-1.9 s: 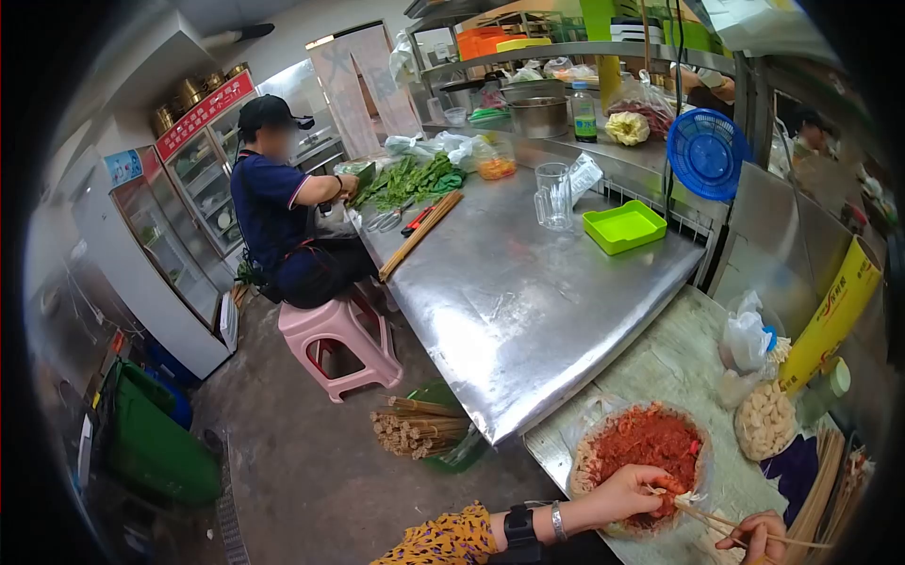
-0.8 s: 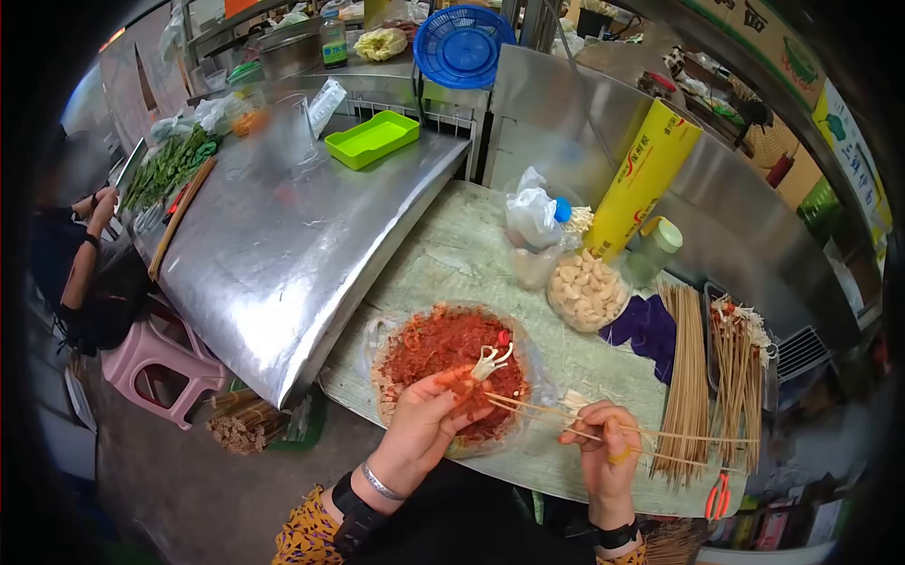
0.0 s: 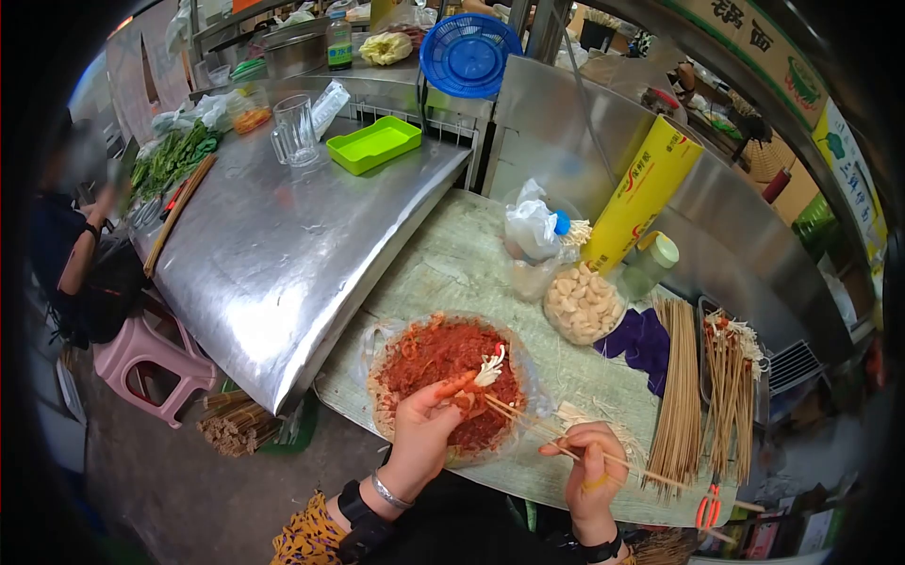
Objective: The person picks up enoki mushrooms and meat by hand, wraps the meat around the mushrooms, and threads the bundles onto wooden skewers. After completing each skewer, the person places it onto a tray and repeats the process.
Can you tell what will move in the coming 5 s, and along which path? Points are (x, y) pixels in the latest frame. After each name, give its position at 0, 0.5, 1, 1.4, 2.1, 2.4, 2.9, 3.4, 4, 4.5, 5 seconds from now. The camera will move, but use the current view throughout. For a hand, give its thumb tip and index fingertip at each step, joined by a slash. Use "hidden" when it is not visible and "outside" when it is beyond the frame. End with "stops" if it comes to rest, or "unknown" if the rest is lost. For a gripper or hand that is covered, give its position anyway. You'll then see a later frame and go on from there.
meat-wrapped enoki bundle: (482, 379) (478, 377) (490, 387) (477, 375) (435, 355) (459, 366) (749, 332) hidden hidden hidden hidden
pair of wooden skewers: (615, 463) (549, 479) (554, 493) (574, 472) (544, 419) (572, 428) (751, 399) hidden hidden hidden hidden
left hand: (463, 404)/(469, 377) (459, 401)/(465, 378) (467, 403)/(475, 383) (461, 395)/(458, 363) (430, 378)/(398, 332) (437, 388)/(410, 338) (453, 386)/(451, 351) (452, 383)/(449, 353) (455, 387)/(453, 357) stops
right hand: (600, 442)/(576, 439) (541, 476)/(532, 462) (519, 455)/(514, 444) (531, 433)/(521, 427) (578, 440)/(569, 431) (613, 448)/(597, 441) (754, 435)/(751, 416) (745, 380)/(739, 370) (599, 431)/(599, 423) (581, 443)/(588, 436) (605, 427)/(608, 423)

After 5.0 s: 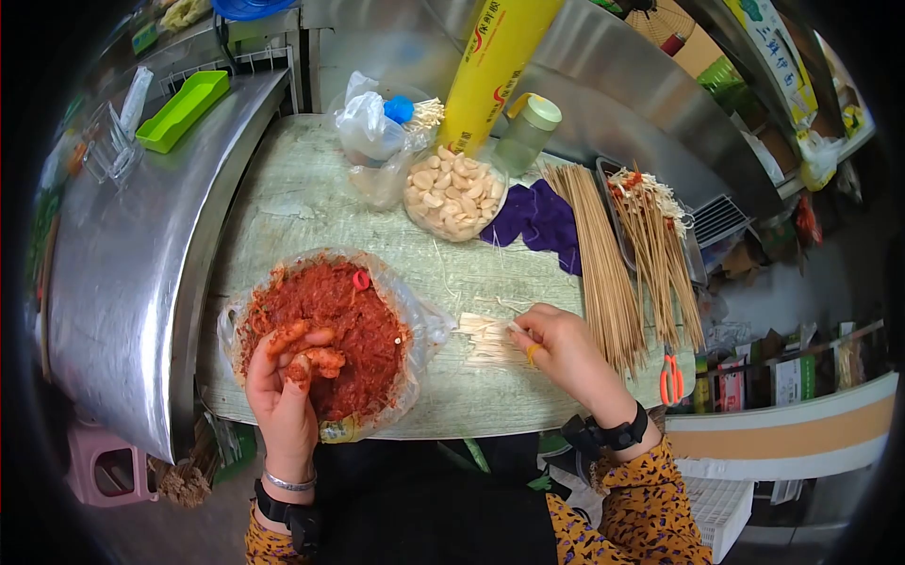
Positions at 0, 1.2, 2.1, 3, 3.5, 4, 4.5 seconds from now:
small bunch of enoki mushrooms: (512, 336) (504, 346) (631, 307) (583, 281) (512, 366) (470, 365) (473, 354)
left hand: (300, 365)/(297, 326) (299, 362)/(297, 328) (297, 363)/(295, 327) (312, 363)/(306, 330) (475, 407)/(498, 368) (434, 372)/(446, 344) (428, 370)/(429, 334)
right hand: (520, 336)/(524, 330) (512, 334)/(515, 323) (642, 277)/(643, 270) (601, 272)/(595, 259) (528, 387)/(512, 381) (493, 374)/(494, 364) (459, 418)/(440, 313)

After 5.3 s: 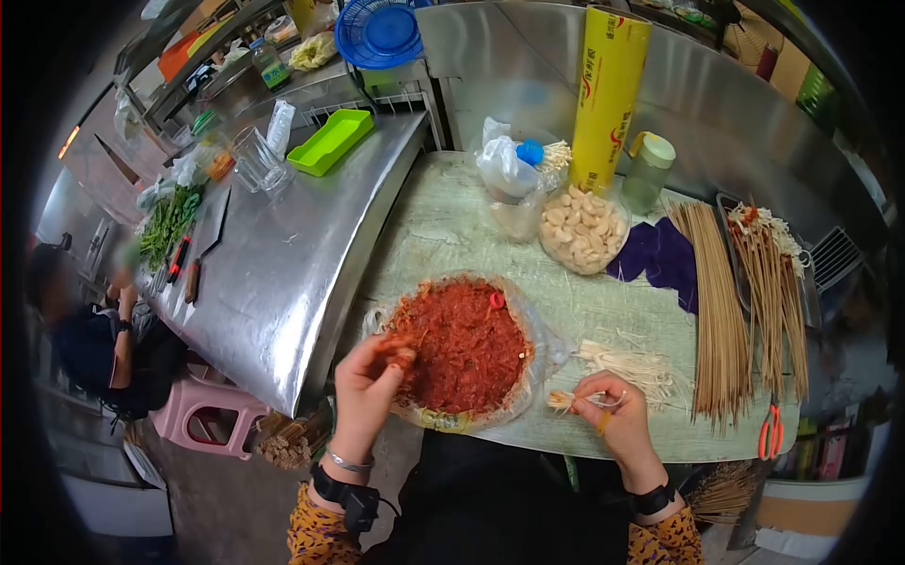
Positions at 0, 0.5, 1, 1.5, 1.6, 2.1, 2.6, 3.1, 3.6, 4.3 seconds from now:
small bunch of enoki mushrooms: (580, 401) (582, 411) (585, 410) (586, 410) (584, 410) (583, 410) (579, 413) (513, 377) (510, 358) (509, 359)
piece of red marinated meat: hidden hidden hidden hidden (445, 309) (433, 321) (435, 340) (483, 385) (479, 363) (475, 365)
left hand: (406, 364)/(405, 339) (442, 352)/(446, 338) (465, 313)/(472, 304) (450, 313)/(448, 303) (444, 318)/(443, 310) (435, 323)/(441, 315) (444, 338)/(451, 339) (483, 380)/(494, 368) (472, 371)/(476, 354) (474, 369)/(474, 359)
right hand: (575, 407)/(581, 397) (577, 417)/(583, 410) (579, 417)/(585, 409) (580, 418)/(587, 410) (580, 418)/(586, 410) (579, 416)/(586, 410) (577, 421)/(582, 410) (514, 383)/(519, 374) (687, 309)/(691, 297) (723, 318)/(725, 320)

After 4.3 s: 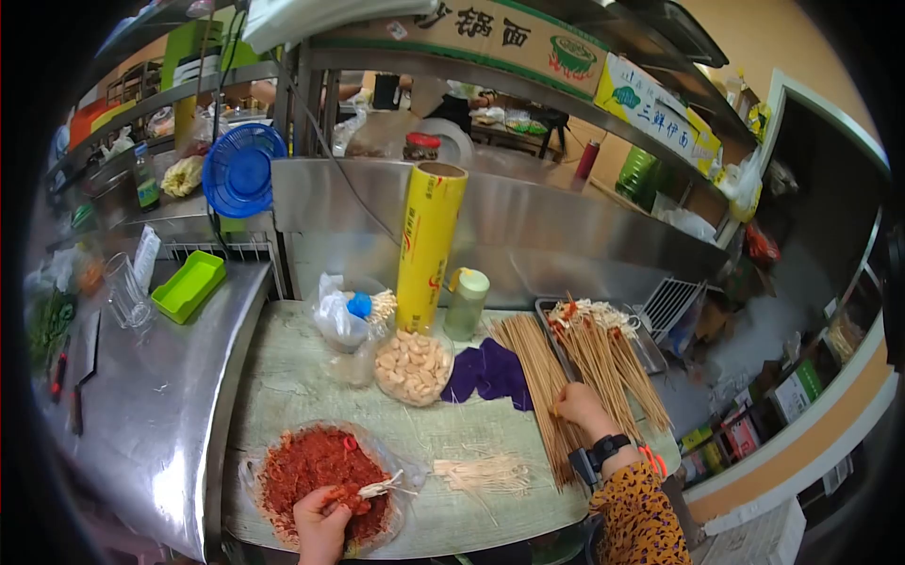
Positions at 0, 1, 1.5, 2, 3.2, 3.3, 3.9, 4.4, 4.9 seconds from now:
small bunch of enoki mushrooms: (375, 489) (345, 475) (348, 475) (366, 481) (350, 474) (350, 474) (334, 466) (328, 461) (338, 465)
piece of red marinated meat: (348, 499) (331, 494) (333, 492) (348, 492) (333, 491) (333, 491) (322, 485) (320, 485) (328, 486)
pair of wooden skewers: hidden (514, 429) (459, 484) (472, 449) (461, 483) (461, 482) (432, 536) (408, 538) (415, 536)
left hand: (348, 502)/(346, 494) (327, 491)/(326, 478) (332, 495)/(329, 479) (346, 503)/(348, 483) (331, 495)/(333, 481) (331, 496)/(333, 481) (325, 497)/(317, 478) (324, 495)/(316, 476) (334, 497)/(327, 481)
right hand: (560, 403)/(563, 404) (503, 423)/(492, 426) (410, 495)/(398, 495) (444, 445)/(426, 455) (453, 480)/(433, 481) (451, 482)/(431, 482) (409, 530)/(396, 523) (393, 537)/(377, 526) (373, 519)/(357, 510)

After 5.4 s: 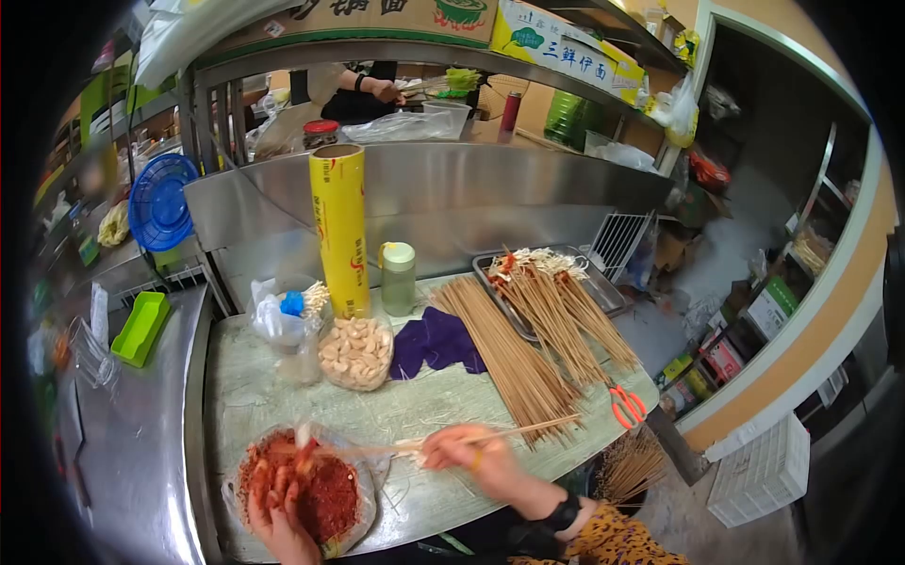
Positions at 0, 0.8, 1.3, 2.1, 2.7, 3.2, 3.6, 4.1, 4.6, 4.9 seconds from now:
small bunch of enoki mushrooms: (304, 444) (499, 270) hidden hidden hidden hidden hidden hidden hidden hidden
piece of red marinated meat: (301, 463) (490, 276) hidden hidden hidden hidden hidden hidden hidden hidden
pair of wooden skewers: (445, 445) (534, 316) hidden hidden hidden hidden hidden hidden hidden hidden
right hand: (448, 440)/(432, 439) (498, 332)/(493, 330) (413, 456)/(417, 444) (430, 448)/(426, 441) (430, 434)/(426, 418) (433, 427)/(426, 416) (422, 423)/(411, 414) (415, 417)/(416, 411) (413, 434)/(411, 426) (423, 407)/(425, 402)

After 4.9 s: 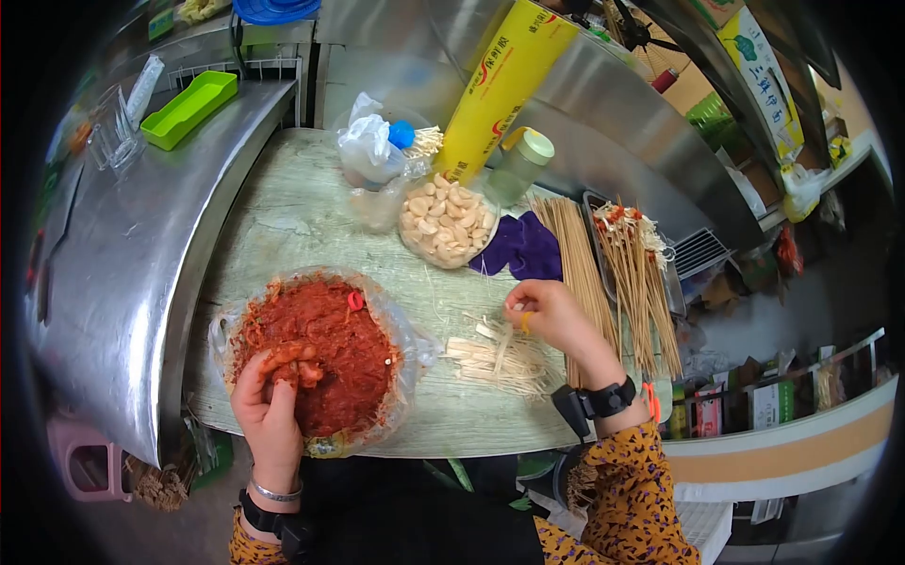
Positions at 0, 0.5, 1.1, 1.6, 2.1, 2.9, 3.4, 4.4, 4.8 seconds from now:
small bunch of enoki mushrooms: (505, 339) (493, 310) (523, 336) (548, 316) (560, 340) (469, 373) (467, 367) (455, 409) (457, 408)
left hand: (287, 377)/(283, 346) (287, 377)/(285, 347) (287, 374)/(289, 349) (286, 373)/(291, 348) (318, 378)/(320, 356) (441, 385)/(453, 362) (425, 382)/(433, 355) (280, 363)/(280, 349) (293, 336)/(284, 325)
right hand: (507, 316)/(511, 312) (502, 292)/(503, 283) (515, 315)/(516, 310) (556, 303)/(557, 297) (585, 324)/(585, 316) (482, 387)/(485, 375) (459, 385)/(457, 357) (451, 415)/(456, 409) (452, 414)/(458, 408)

